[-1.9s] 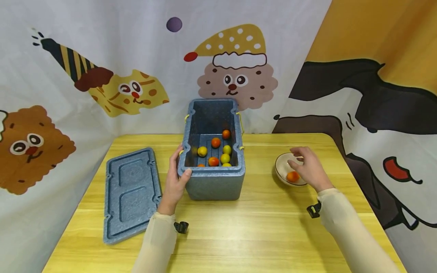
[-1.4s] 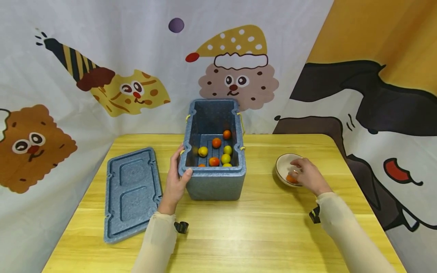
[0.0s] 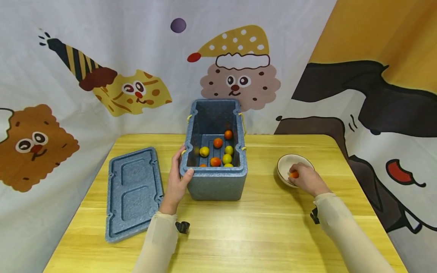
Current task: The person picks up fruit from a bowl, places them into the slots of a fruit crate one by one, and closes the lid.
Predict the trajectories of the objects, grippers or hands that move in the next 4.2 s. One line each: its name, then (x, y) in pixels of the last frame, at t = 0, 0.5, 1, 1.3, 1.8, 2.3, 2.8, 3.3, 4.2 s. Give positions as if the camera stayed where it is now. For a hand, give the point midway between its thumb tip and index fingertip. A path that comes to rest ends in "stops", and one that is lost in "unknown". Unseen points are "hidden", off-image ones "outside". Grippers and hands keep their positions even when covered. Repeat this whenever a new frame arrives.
small orange-red fruit: (294, 174) (294, 173) (290, 150) (273, 139) (244, 133) (225, 136) (220, 141) (218, 144) hidden
right hand: (291, 176) (291, 174) (286, 149) (270, 138) (238, 134) (219, 137) (214, 143) stops

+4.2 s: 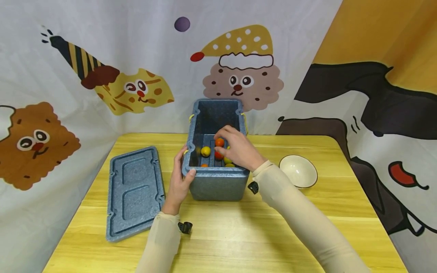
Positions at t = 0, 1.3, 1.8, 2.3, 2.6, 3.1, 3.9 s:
blue-gray foam crate lid: (136, 191) (136, 191) (138, 190) (139, 189) (139, 188) (138, 184) (146, 131)
left hand: (191, 156) (100, 196) (100, 204) unknown
right hand: (215, 145) (162, 199) (162, 193) (163, 191) (163, 193) (163, 190) (181, 153)

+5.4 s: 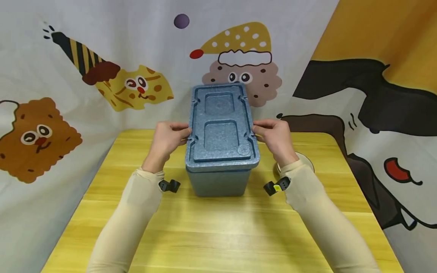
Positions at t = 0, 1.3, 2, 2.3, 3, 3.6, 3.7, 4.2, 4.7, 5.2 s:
blue-gray foam crate lid: (221, 123) (229, 78) (227, 124) (227, 123) (223, 118) (221, 118) (221, 118) (220, 122) stops
left hand: (191, 127) (182, 103) (185, 114) (189, 117) (191, 111) (192, 113) (192, 113) (192, 115) stops
right hand: (253, 125) (272, 106) (266, 111) (264, 113) (256, 110) (252, 110) (252, 110) (251, 113) (249, 116) (248, 116)

